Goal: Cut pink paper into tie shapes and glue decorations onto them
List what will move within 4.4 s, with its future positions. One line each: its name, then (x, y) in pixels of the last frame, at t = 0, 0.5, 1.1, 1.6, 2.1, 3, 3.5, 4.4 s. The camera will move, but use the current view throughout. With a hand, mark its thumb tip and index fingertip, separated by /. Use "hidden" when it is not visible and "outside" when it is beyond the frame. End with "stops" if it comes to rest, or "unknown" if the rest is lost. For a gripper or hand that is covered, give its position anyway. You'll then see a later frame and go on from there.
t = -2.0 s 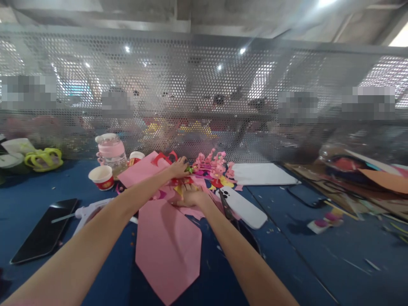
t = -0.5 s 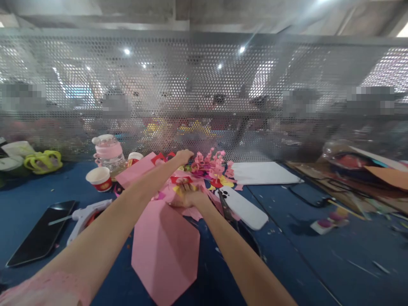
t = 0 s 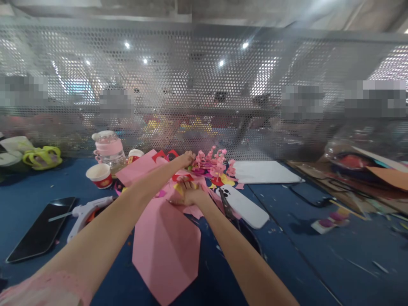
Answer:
dark blue-handled scissors: (235, 222) (235, 222) (235, 222) (235, 222) (235, 222) (235, 222) (235, 222) (245, 225)
small pink paper strip: hidden hidden hidden hidden hidden (206, 200) (209, 187) (161, 180)
left hand: (196, 163)/(197, 158) (194, 164)/(194, 161) (193, 160)/(193, 154) (179, 147)/(188, 145) (168, 134)/(176, 128) (154, 157)/(151, 140) (167, 196)/(169, 199) (161, 183)/(162, 179)
right hand: (173, 199)/(180, 179) (171, 201)/(179, 179) (172, 201)/(176, 181) (171, 200)/(179, 178) (171, 193)/(177, 183) (198, 202)/(214, 215) (210, 194)/(214, 182) (226, 224)/(239, 229)

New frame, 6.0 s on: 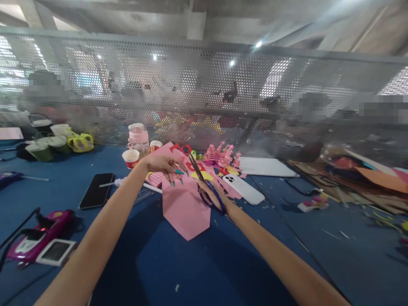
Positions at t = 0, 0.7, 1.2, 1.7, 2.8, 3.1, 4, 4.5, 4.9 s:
small pink paper strip: (180, 167) (186, 170) (187, 170) (189, 173) (187, 173) (188, 174) (188, 166) (189, 169) (189, 173)
left hand: (177, 174)/(187, 172) (180, 175)/(189, 174) (185, 177)/(188, 178) (189, 181)/(187, 183) (190, 176)/(188, 177) (189, 178)/(185, 181) (184, 174)/(183, 177) (187, 177)/(184, 180) (190, 177)/(186, 180)
right hand: (195, 180)/(201, 190) (197, 179)/(199, 193) (192, 183)/(202, 197) (194, 183)/(203, 197) (189, 184)/(201, 197) (188, 182)/(201, 198) (203, 174)/(196, 193) (190, 182)/(197, 199) (195, 176)/(205, 189)

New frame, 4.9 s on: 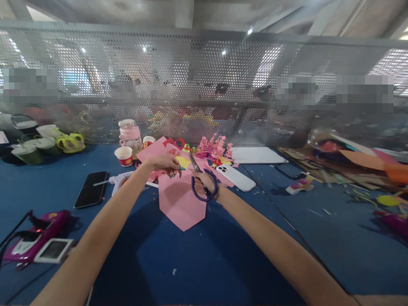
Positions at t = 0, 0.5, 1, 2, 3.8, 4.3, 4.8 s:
pink tie-shaped paper: (182, 201) (182, 201) (182, 201) (184, 205) (181, 223) stops
dark blue-handled scissors: (201, 177) (216, 172) (212, 175) (214, 187) stops
white hot glue gun: (119, 180) (119, 180) (119, 180) (119, 180) (119, 183) (105, 169) (167, 151)
small pink paper strip: (182, 167) (176, 157) (176, 158) (202, 179) (166, 186) stops
left hand: (183, 171)/(180, 174) (177, 162)/(173, 164) (179, 164)/(177, 165) (176, 187)/(178, 177) (124, 186)/(115, 176) (114, 176)/(100, 161) (170, 158)/(161, 154)
right hand: (188, 170)/(198, 181) (205, 167)/(213, 175) (211, 173)/(215, 173) (201, 176)/(204, 182) (166, 177)/(163, 170) (145, 171)/(141, 168) (177, 155)/(169, 171)

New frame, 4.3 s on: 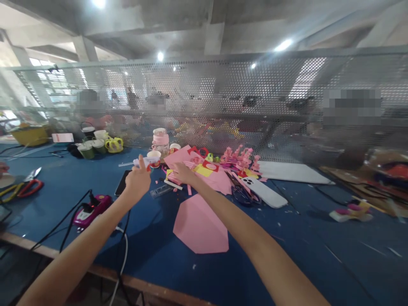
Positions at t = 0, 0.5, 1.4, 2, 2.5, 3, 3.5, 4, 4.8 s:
pink tie-shaped paper: (201, 224) (201, 224) (205, 224) (203, 225) (202, 224) (202, 224) (205, 223) (206, 214) (199, 185)
white hot glue gun: (143, 162) (195, 153) (233, 188) (237, 186) (243, 186) (254, 179) (250, 181) (251, 179) (240, 179)
small pink paper strip: (189, 190) (189, 190) (189, 190) (189, 190) (190, 182) (187, 183) (186, 184) (187, 183) (172, 172)
left hand: (148, 170)/(139, 157) (196, 160)/(188, 156) (204, 229)/(207, 205) (207, 224)/(209, 199) (191, 194)/(193, 185) (199, 224)/(194, 188) (199, 212)/(193, 185) (201, 203)/(197, 186) (180, 182)/(177, 172)
right hand: (171, 171)/(168, 168) (203, 158)/(195, 171) (221, 189)/(225, 194) (229, 188)/(229, 188) (233, 185)/(233, 185) (242, 180)/(242, 184) (238, 184)/(243, 188) (242, 181)/(240, 182) (238, 186)/(230, 189)

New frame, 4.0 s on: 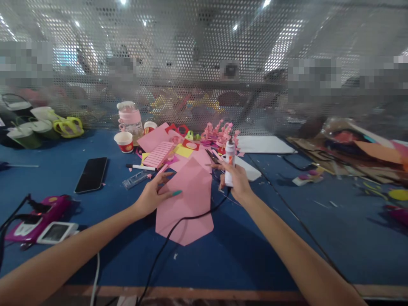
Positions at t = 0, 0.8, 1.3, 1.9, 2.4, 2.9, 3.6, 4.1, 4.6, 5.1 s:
pink tie-shaped paper: (185, 201) (176, 172) (176, 169) (183, 178) (189, 186) (194, 193) (194, 200) stops
white hot glue gun: (229, 161) (219, 162) (216, 163) (219, 162) (217, 166) (214, 163) (204, 166) stops
small pink paper strip: (162, 171) (144, 161) (150, 166) (161, 166) (161, 160) (164, 170) stops
left hand: (178, 191)/(174, 173) (154, 171)/(150, 160) (158, 176)/(156, 166) (171, 183)/(168, 165) (167, 175)/(157, 159) (172, 183)/(170, 175) stops
right hand: (220, 162)/(218, 163) (217, 168)/(208, 173) (215, 169)/(201, 171) (218, 168)/(206, 171) (212, 171)/(207, 175) (209, 170)/(218, 170) (203, 174)/(209, 171) stops

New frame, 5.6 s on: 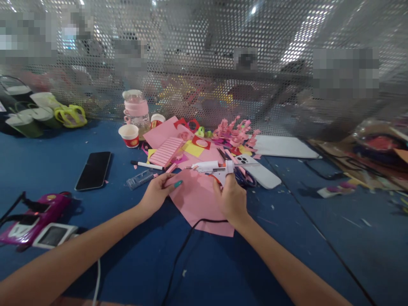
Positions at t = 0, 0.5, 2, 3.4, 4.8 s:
white hot glue gun: (215, 168) (215, 169) (218, 169) (199, 177) (234, 167)
left hand: (181, 184)/(181, 176) (181, 184)/(181, 177) (181, 184)/(179, 177) (181, 180)/(178, 185) unknown
right hand: (217, 178)/(219, 172) (218, 178)/(219, 174) (219, 178)/(217, 173) (200, 192)/(200, 181) (228, 172)/(232, 172)

